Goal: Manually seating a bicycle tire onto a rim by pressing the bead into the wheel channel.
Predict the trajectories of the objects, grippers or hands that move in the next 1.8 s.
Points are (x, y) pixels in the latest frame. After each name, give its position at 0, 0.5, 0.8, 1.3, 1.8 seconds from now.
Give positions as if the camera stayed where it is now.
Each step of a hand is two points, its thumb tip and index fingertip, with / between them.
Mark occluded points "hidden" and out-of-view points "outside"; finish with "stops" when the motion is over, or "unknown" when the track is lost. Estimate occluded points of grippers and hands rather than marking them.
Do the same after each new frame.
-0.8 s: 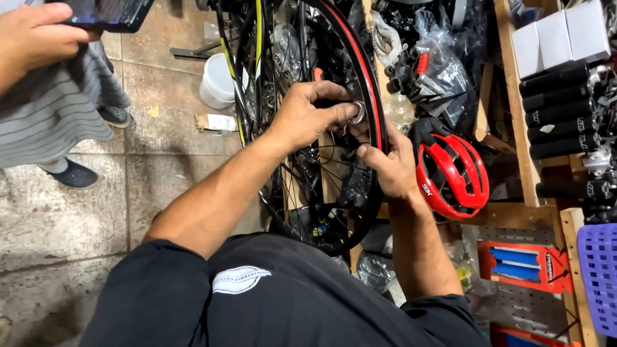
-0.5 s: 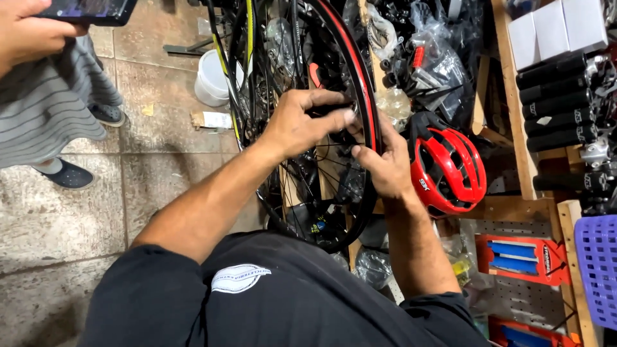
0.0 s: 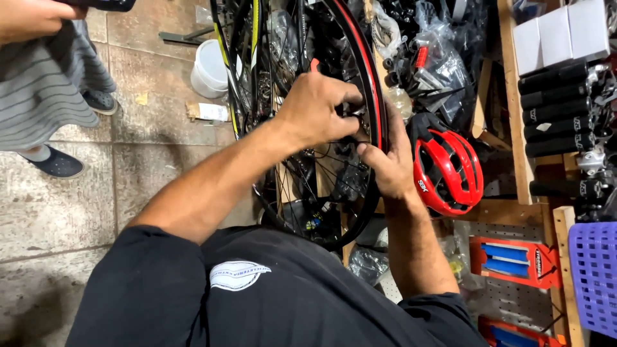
black bicycle wheel with red rim tape: (323, 120) (323, 120) (321, 120) (332, 134) (332, 131)
left hand: (355, 122)/(361, 114) (357, 106)/(356, 103) (359, 111)/(360, 102) (368, 145)/(368, 116) (358, 162)/(349, 155)
right hand: (358, 147)/(377, 98) (356, 149)/(370, 107) (380, 130)/(375, 111) (389, 122)/(375, 124) (364, 144)/(368, 106)

